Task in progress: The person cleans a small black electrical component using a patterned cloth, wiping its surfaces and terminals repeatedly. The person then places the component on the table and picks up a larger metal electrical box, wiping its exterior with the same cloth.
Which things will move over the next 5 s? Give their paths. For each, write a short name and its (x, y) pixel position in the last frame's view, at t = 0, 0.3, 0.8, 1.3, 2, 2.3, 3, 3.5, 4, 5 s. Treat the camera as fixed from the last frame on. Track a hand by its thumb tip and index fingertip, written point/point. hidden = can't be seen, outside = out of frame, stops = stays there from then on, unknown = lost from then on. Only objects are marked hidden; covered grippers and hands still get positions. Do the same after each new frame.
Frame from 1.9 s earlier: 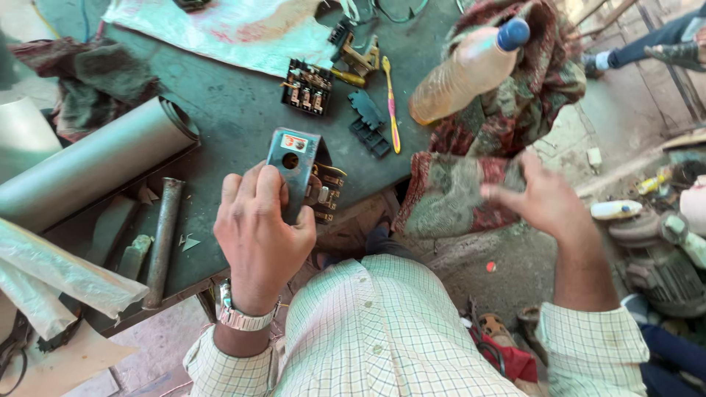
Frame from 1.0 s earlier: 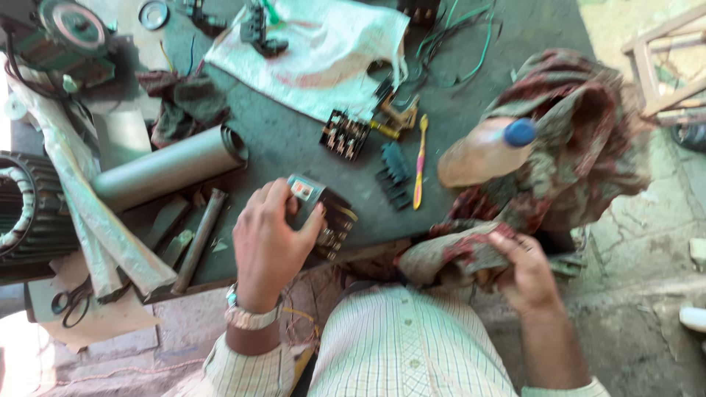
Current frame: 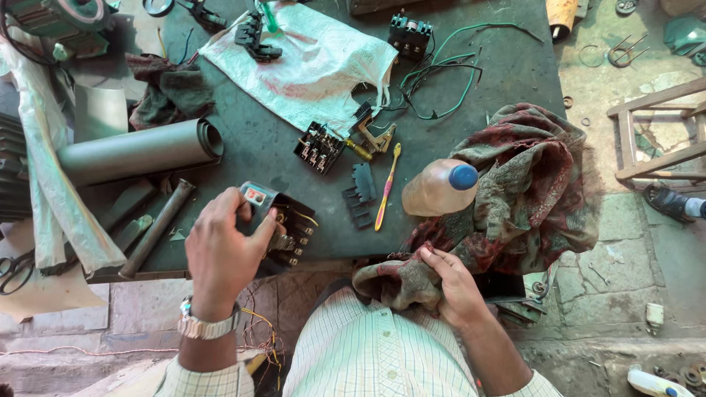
black electrical component with metal bracket: (281, 226) (277, 229) (262, 234) (260, 242) (273, 225) (274, 219) (275, 219) (278, 219) stops
large red and olive patterned cloth: (502, 210) (496, 217) (489, 232) (446, 244) (464, 243) (465, 244) (460, 240) (482, 227) (467, 233) (459, 246)
left hand: (272, 214)/(241, 224) (271, 215)/(243, 222) (267, 224)/(244, 215) (271, 231)/(260, 192) (281, 227)/(272, 191) (281, 226)/(273, 191) stops
right hand: (427, 254)/(417, 261) (443, 255)/(414, 254) (462, 284)/(423, 266) (299, 298)/(307, 265) (292, 266)/(282, 236) (291, 268)/(277, 240) (302, 252)/(298, 240) (322, 261)/(322, 252) (313, 266)/(312, 252) (322, 236)/(316, 212)

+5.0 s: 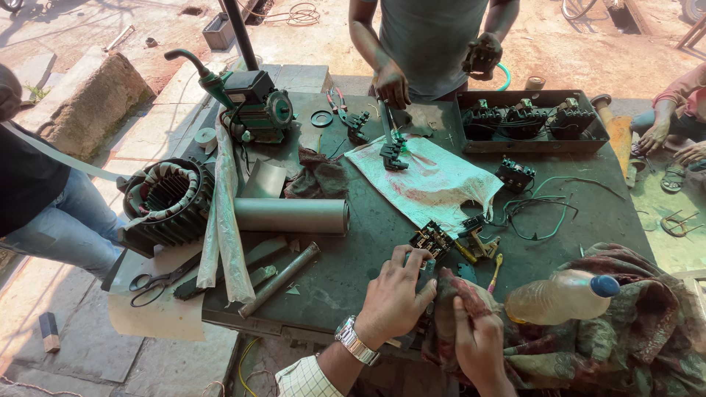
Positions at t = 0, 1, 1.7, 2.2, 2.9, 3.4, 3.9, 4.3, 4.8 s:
large red and olive patterned cloth: (601, 336) (601, 342) (594, 342) (595, 331) (588, 343) (599, 342) (590, 342) stops
left hand: (435, 287)/(427, 257) (436, 286)/(427, 255) (436, 280)/(424, 250) (428, 281)/(435, 236) (419, 273)/(438, 247) (419, 274)/(427, 238) (423, 277)/(436, 248) stops
right hand: (453, 305)/(449, 283) (440, 337)/(441, 304) (436, 336)/(444, 299) (456, 297)/(440, 292) (435, 293)/(418, 287) (490, 306)/(476, 304) (418, 323)/(430, 312) (408, 333)/(424, 342) (414, 343)/(431, 340)

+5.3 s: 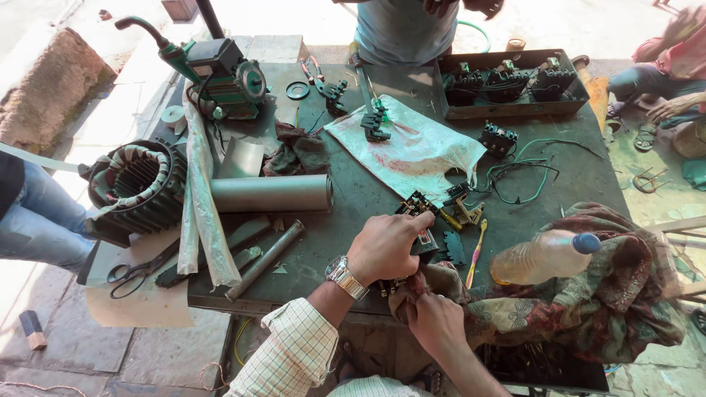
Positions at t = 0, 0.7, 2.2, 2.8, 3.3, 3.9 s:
large red and olive patterned cloth: (579, 298) (574, 296) (558, 296) (556, 289) (567, 299) (579, 303)
left hand: (411, 255)/(426, 222) (409, 253)/(423, 220) (409, 246)/(419, 212) (405, 243)/(415, 210) (414, 245)/(425, 215) (416, 249)/(426, 218)
right hand: (409, 306)/(424, 310) (392, 309)/(408, 310) (379, 307)/(381, 294) (388, 319)/(399, 321) (398, 322)/(399, 318) (399, 322)/(402, 301)

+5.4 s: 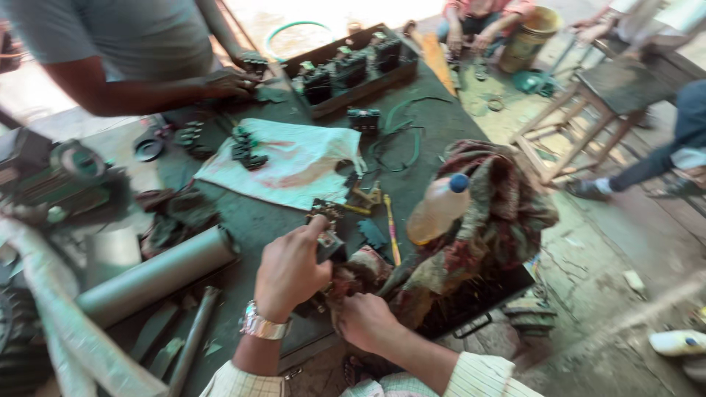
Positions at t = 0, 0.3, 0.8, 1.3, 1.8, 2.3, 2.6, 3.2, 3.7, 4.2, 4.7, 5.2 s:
large red and olive patterned cloth: (463, 243) (462, 240) (462, 240) (463, 240) (460, 237) (468, 247) (476, 241) (475, 228) (477, 226) (468, 225) (473, 232) (468, 237)
right hand: (342, 321)/(347, 319) (324, 326)/(337, 328) (336, 309)/(334, 302) (323, 336)/(324, 318) (338, 310)/(342, 306) (344, 314)/(344, 310) (336, 332)/(344, 328) (353, 322)/(363, 317) (339, 324)/(346, 313) (344, 327)/(347, 315) (342, 324)/(349, 311) (326, 352)/(325, 321)

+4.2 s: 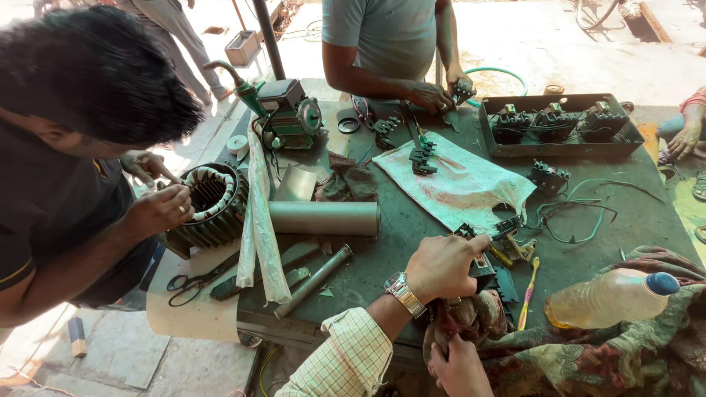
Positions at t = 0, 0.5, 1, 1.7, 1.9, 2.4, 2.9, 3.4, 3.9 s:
large red and olive patterned cloth: (629, 336) (635, 347) (636, 347) (638, 348) (636, 344) (640, 349) (643, 349) (639, 353) (635, 353)
right hand: (433, 348)/(438, 340) (434, 345)/(444, 338) (418, 357)/(425, 331) (434, 342)/(442, 320) (424, 353)/(429, 328) (427, 348)/(437, 331) (436, 344)/(441, 324) (432, 342)/(439, 321) (435, 343)/(441, 328)

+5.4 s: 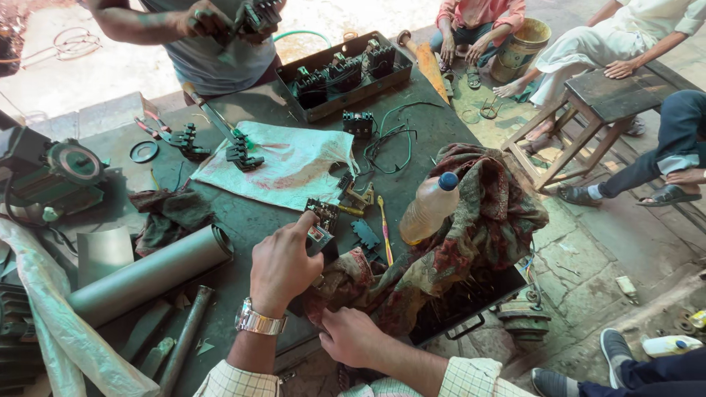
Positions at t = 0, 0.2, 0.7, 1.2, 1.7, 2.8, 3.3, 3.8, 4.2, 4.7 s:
black electrical component with metal bracket: (320, 247) (321, 249) (321, 249) (318, 249) (319, 249) (317, 250) (316, 250) (318, 250) (315, 250) (302, 248)
left hand: (319, 254)/(312, 226) (318, 255)/(311, 227) (317, 255)/(312, 224) (316, 255)/(310, 222) (316, 254)/(309, 224) (311, 260)/(305, 230) (309, 261)/(304, 231) (310, 262)/(307, 228) (309, 257)/(304, 224) (300, 255)/(290, 223)
right hand: (325, 341)/(330, 325) (333, 338)/(336, 330) (318, 338)/(311, 319) (321, 335)/(309, 318) (316, 351)/(307, 328) (330, 324)/(325, 305) (327, 323)/(320, 301) (321, 344)/(312, 305) (329, 329)/(324, 302) (313, 337)/(314, 325)

